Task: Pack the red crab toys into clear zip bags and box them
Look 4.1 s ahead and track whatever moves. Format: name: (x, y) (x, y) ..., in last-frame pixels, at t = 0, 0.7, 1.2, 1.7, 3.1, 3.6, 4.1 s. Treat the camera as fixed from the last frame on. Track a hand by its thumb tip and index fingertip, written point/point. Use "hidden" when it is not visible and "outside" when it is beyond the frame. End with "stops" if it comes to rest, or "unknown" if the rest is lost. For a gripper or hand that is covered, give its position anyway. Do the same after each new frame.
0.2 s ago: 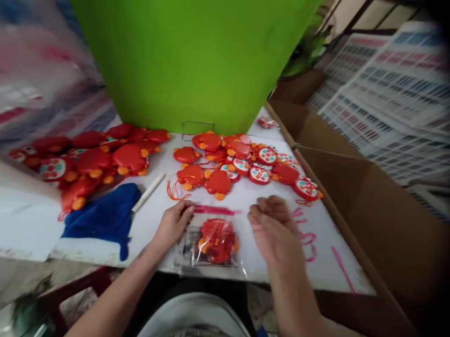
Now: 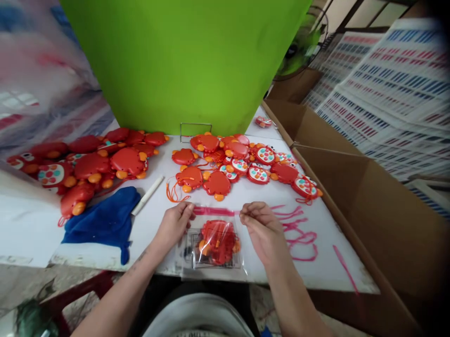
red crab toy: (219, 241) (217, 246) (218, 235) (217, 231) (227, 225) hidden hidden
red crab toy: (306, 187) (306, 187) (306, 187) (306, 187) (306, 187) (304, 182) (322, 184)
clear plastic bag: (215, 243) (215, 246) (215, 238) (218, 235) (225, 225) hidden hidden
left hand: (194, 206)/(196, 215) (212, 218)/(219, 217) (205, 212)/(208, 211) (206, 212)/(206, 214) (197, 205)/(195, 219) (203, 209)/(201, 220) (209, 221)/(210, 220)
right hand: (242, 217)/(247, 211) (217, 214)/(209, 203) (260, 195)/(254, 193) (290, 196)/(285, 182) (255, 204)/(253, 192) (295, 184)/(309, 174) (314, 185)/(322, 179)

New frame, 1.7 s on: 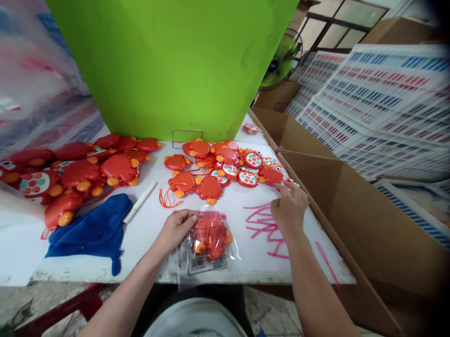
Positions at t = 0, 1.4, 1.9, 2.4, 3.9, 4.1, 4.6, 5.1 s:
red crab toy: (211, 235) (220, 228) hidden hidden hidden hidden hidden hidden
red crab toy: (292, 186) (292, 186) (289, 185) (304, 187) (240, 217) (242, 219) (221, 213) (209, 228)
clear plastic bag: (212, 240) (218, 229) hidden hidden hidden hidden hidden hidden
left hand: (200, 217)/(199, 219) (191, 211)/(189, 224) (197, 214)/(195, 225) (203, 226)/(204, 225) (207, 230)/(207, 229) (206, 228)/(206, 224) (210, 231)/(209, 230) (210, 229)/(207, 228)
right hand: (277, 199)/(273, 186) (246, 207)/(243, 196) (282, 187)/(293, 177) (298, 188)/(304, 181) (245, 219)/(241, 206) (246, 220)/(241, 208) (227, 209)/(226, 197) (217, 208)/(211, 205)

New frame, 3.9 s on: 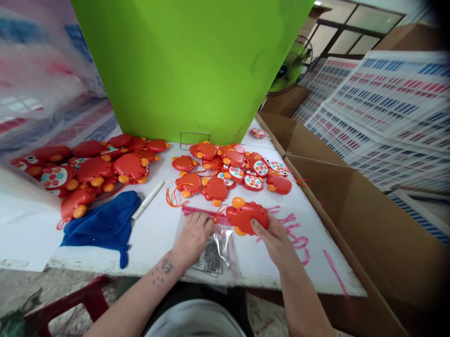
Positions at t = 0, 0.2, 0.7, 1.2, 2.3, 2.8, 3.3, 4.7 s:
red crab toy: (247, 217) (248, 219) (227, 213) (215, 227) (214, 245) (217, 249) (216, 244) (215, 238)
left hand: (212, 229)/(212, 228) (212, 228)/(212, 223) (215, 231)/(215, 230) (216, 228)/(213, 227) (206, 217)/(205, 219) (215, 223)/(223, 219) (206, 218)/(212, 216) (202, 216)/(199, 221)
right hand: (251, 219)/(247, 208) (252, 220)/(247, 209) (233, 209)/(232, 198) (223, 208)/(217, 205) (240, 215)/(236, 204) (220, 213)/(210, 200) (235, 213)/(237, 210) unknown

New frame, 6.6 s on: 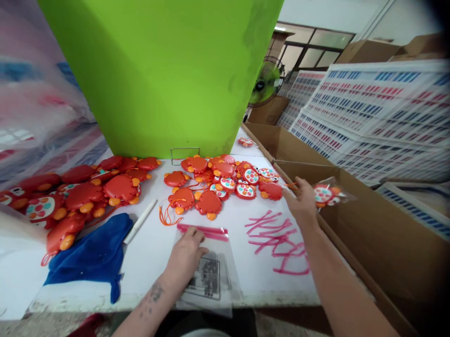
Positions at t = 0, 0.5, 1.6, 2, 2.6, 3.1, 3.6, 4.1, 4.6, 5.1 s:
red crab toy: (271, 190) (275, 192) (213, 214) (211, 232) (210, 251) (205, 265) (210, 269) (208, 259) (208, 261) (209, 257)
left hand: (204, 248)/(206, 246) (206, 246)/(204, 246) (209, 250)/(213, 247) (209, 244)/(208, 241) (210, 242)/(208, 245) (194, 234)/(196, 231) (206, 244)/(215, 237) (194, 233)/(197, 231) (196, 235)/(196, 241) (193, 236)/(197, 232)
right hand: (287, 188)/(298, 180) (271, 191)/(279, 190) (216, 222)/(219, 206) (211, 220)/(206, 219) (224, 231)/(218, 221) (230, 227)/(227, 216) (212, 234)/(200, 220) (266, 206)/(263, 204) (243, 217)/(241, 217) (232, 232)/(229, 230)

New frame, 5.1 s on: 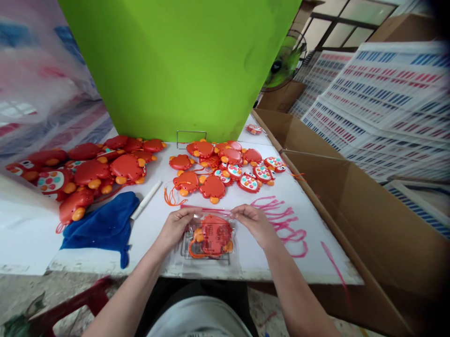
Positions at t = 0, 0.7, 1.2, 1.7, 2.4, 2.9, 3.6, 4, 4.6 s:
red crab toy: (212, 235) (327, 176) hidden hidden hidden hidden hidden hidden hidden
red crab toy: (249, 183) (249, 183) (245, 186) (258, 196) (230, 220) (213, 206) (212, 228) (211, 236) (215, 245)
clear plastic bag: (211, 239) (328, 174) hidden hidden hidden hidden hidden hidden hidden
clear plastic bag: hidden (209, 243) (209, 247) (210, 245) (209, 247) (210, 246) (212, 243) (211, 234) (214, 246)
left hand: (197, 216)/(200, 213) (205, 227)/(206, 221) (208, 229)/(208, 224) (211, 224)/(211, 219) (210, 222)/(213, 213) (212, 222)/(210, 222) (209, 221)/(208, 224) (199, 210)/(191, 195) (210, 220)/(218, 214)
right hand: (234, 215)/(232, 213) (326, 189)/(333, 176) (240, 192)/(242, 181) (258, 203)/(263, 188) (236, 226)/(233, 211) (217, 201)/(212, 191) (224, 211)/(218, 198) (236, 209)/(234, 198) (215, 215)/(206, 196)

